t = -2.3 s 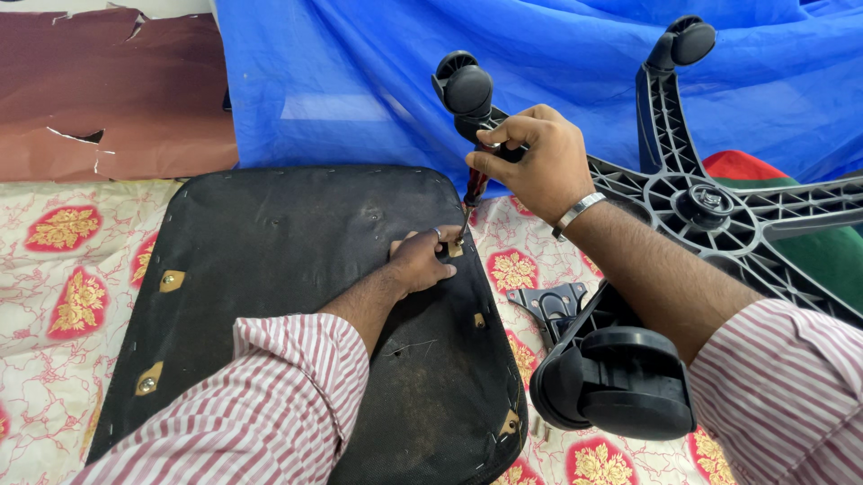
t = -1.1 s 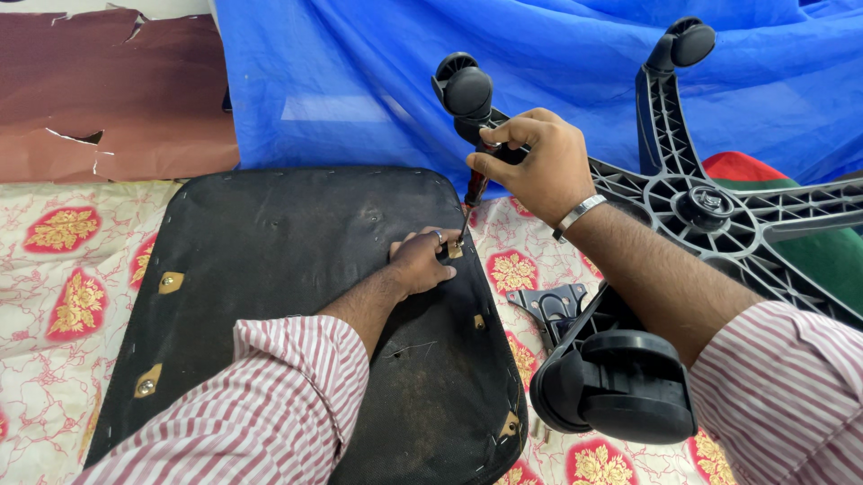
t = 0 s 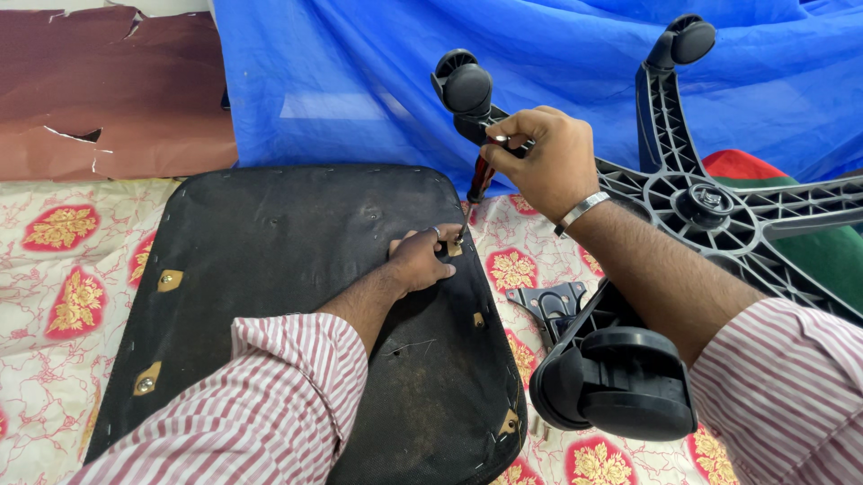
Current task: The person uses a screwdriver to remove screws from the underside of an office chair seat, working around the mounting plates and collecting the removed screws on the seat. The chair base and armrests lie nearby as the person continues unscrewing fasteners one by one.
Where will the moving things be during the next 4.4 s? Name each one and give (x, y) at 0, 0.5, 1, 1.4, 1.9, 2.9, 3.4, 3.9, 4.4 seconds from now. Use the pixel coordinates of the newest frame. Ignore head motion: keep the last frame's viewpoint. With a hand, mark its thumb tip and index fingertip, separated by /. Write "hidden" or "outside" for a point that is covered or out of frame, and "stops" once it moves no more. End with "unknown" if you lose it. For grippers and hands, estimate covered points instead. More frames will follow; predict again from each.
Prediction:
left hand: (452, 273)/(457, 228) (453, 273)/(459, 233) (453, 272)/(458, 230) (453, 272)/(458, 234) (452, 273)/(457, 231) (459, 259)/(459, 233) (457, 248)/(454, 243) stops

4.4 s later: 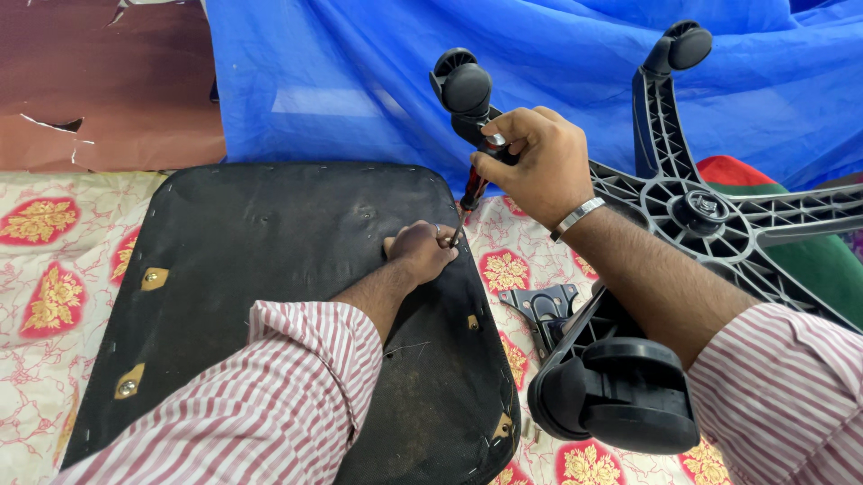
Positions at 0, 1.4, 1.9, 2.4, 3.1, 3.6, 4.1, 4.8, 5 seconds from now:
red and black handled screwdriver: (473, 187) (474, 216) stops
left hand: (455, 253)/(457, 243) (457, 245)/(445, 242) (459, 242)/(445, 241) (458, 241)/(443, 245) (461, 248)/(450, 230) (464, 247)/(444, 229) (460, 242)/(447, 246) (461, 246)/(457, 243) (460, 239)/(450, 240)
right hand: (479, 157)/(491, 131) (472, 184)/(490, 163) stops

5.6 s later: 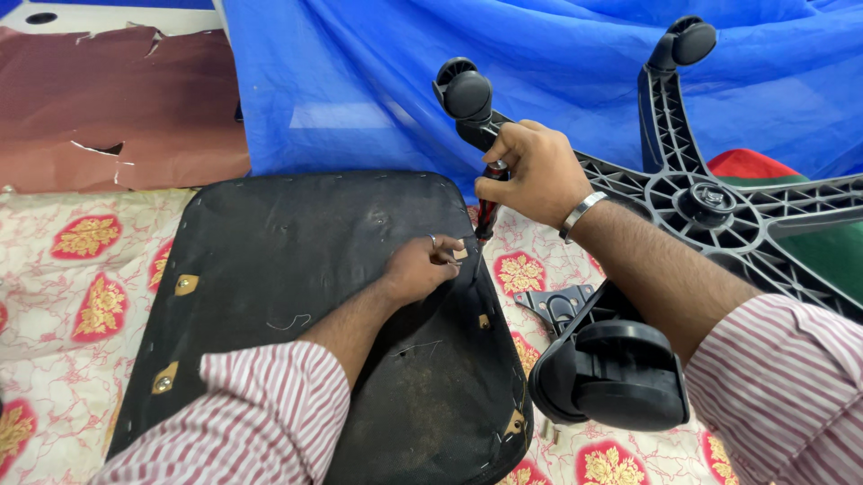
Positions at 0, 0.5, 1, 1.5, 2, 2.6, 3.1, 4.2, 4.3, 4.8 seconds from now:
red and black handled screwdriver: (485, 218) (480, 218) (472, 227) (472, 237) (467, 229) (484, 162) outside outside outside outside
metal screw: (449, 257) (376, 323) (396, 331) stops
left hand: (456, 271)/(459, 249) (382, 330)/(383, 294) (311, 362)/(313, 339) (116, 418)/(121, 386) (128, 474)/(116, 424) outside/(129, 441) (115, 477)/(123, 459) outside/(161, 479) outside/(161, 479) outside/(165, 471)
right hand: (482, 185)/(497, 164) (475, 187)/(487, 160) (476, 209)/(494, 171) (481, 214)/(506, 179) (477, 202)/(504, 168) (506, 106)/(540, 99) outside/(1, 457) outside outside outside

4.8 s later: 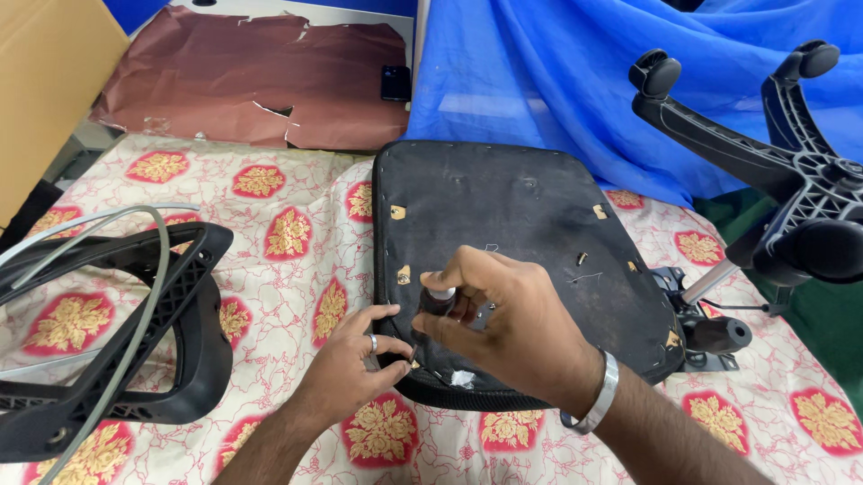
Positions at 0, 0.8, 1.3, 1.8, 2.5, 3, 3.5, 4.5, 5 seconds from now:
red and black handled screwdriver: (430, 313) (417, 314) (426, 304) (419, 297) (399, 307) (397, 311) (407, 311) (399, 296) (410, 299)
left hand: (405, 370)/(409, 354) (399, 373)/(398, 355) (404, 369)/(388, 361) (413, 367)/(397, 346) (416, 360)/(410, 352) (414, 350)/(418, 344) (412, 350)/(418, 343) (407, 354)/(394, 352) (403, 354)/(404, 348)
right hand: (421, 327)/(444, 292) (420, 317)/(409, 274) (426, 308)/(413, 262) (421, 298)/(410, 260) (394, 294)/(410, 276) (396, 289)/(401, 273) (402, 292)/(413, 271) (384, 295)/(399, 232) (405, 289)/(413, 253)

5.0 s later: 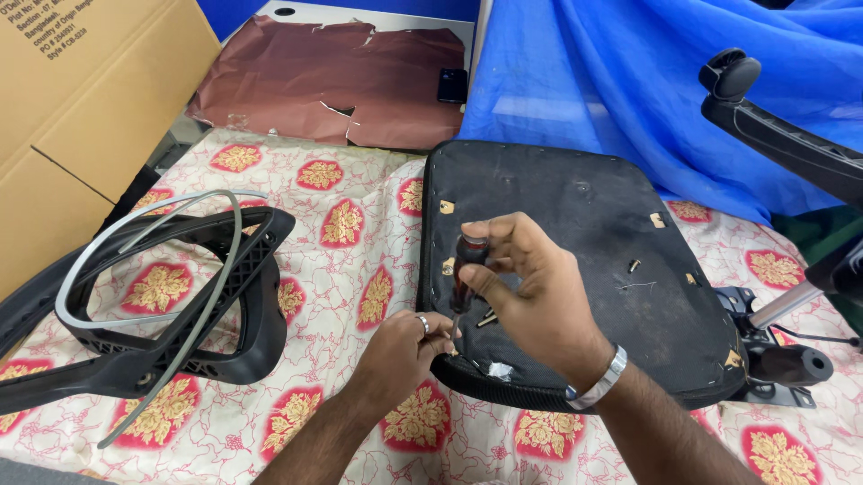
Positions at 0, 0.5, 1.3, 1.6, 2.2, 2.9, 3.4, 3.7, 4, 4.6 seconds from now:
red and black handled screwdriver: (464, 280) (460, 285) (459, 293) (466, 288) (477, 293) (483, 293) (486, 297) (489, 292) stops
left hand: (450, 340)/(452, 335) (457, 350)/(457, 333) (459, 353)/(462, 329) (460, 336)/(461, 330) (466, 341)/(466, 330) (472, 360)/(454, 348) (464, 364)/(449, 354) (468, 346)/(471, 336) (472, 347)/(455, 341) (464, 346)/(460, 325)
right hand: (460, 271)/(470, 236) (455, 271)/(463, 238) (454, 271)/(461, 244) (472, 258)/(468, 238) (454, 268)/(460, 253) (453, 274)/(470, 240) (452, 277)/(472, 235) stops

